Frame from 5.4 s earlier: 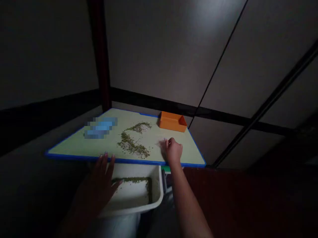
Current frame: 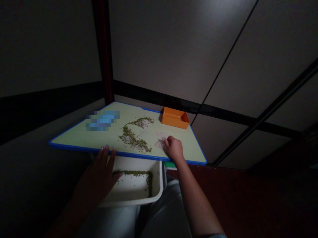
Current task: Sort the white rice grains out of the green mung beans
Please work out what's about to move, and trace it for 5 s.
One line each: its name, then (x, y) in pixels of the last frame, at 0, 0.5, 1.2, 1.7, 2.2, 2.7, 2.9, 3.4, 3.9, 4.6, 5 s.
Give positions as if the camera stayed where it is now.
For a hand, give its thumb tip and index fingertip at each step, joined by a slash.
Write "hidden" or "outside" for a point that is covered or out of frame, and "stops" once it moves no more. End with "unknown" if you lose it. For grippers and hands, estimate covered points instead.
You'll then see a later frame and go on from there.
small clear pinkish plastic scraper card: (160, 143) (160, 142) (158, 141) (156, 144) (157, 142) (156, 146) (157, 145) (159, 149) (159, 150) (158, 146) (159, 143)
right hand: (164, 139)/(166, 143) (164, 138)/(167, 142) (162, 137)/(165, 140) (160, 139)/(162, 142) (162, 137)/(164, 141) (158, 141)/(161, 145) (160, 140)/(163, 145) (161, 144)/(164, 148) (159, 144)/(162, 149) (162, 141)/(165, 146) (163, 138)/(165, 143)

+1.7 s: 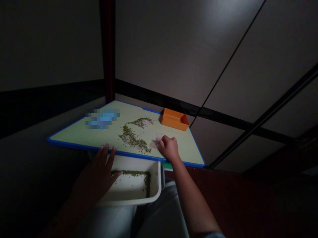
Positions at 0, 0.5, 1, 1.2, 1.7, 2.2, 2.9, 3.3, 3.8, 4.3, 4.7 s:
small clear pinkish plastic scraper card: (156, 144) (157, 142) (155, 146) (156, 146) (158, 149) (158, 151) (157, 147) (158, 144) (156, 141) (156, 146) (154, 145)

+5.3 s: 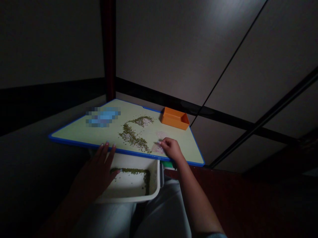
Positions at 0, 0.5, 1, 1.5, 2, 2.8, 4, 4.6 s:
small clear pinkish plastic scraper card: (158, 147) (156, 149) (154, 149) (154, 149) (154, 149) (154, 147) (151, 148) (150, 147)
right hand: (159, 142)/(162, 147) (157, 144)/(160, 148) (157, 143)/(160, 148) (156, 144)/(159, 148) (156, 144)/(159, 148) (157, 142)/(160, 146) (154, 143)/(157, 147) (152, 143)/(155, 147)

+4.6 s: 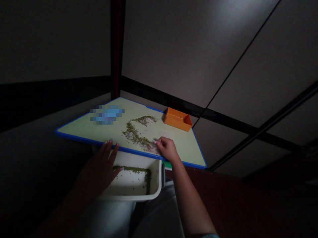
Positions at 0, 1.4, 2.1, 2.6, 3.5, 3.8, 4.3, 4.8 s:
small clear pinkish plastic scraper card: (153, 146) (153, 143) (154, 132) (151, 138) (162, 141) stops
right hand: (155, 142)/(158, 147) (156, 139)/(158, 143) (155, 128)/(158, 130) (154, 135)/(155, 138) (166, 135)/(168, 141) (164, 137)/(165, 142) stops

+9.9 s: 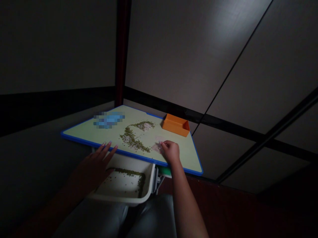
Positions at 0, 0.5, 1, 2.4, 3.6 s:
small clear pinkish plastic scraper card: (157, 147) (156, 148) (156, 148) (156, 148) (158, 141)

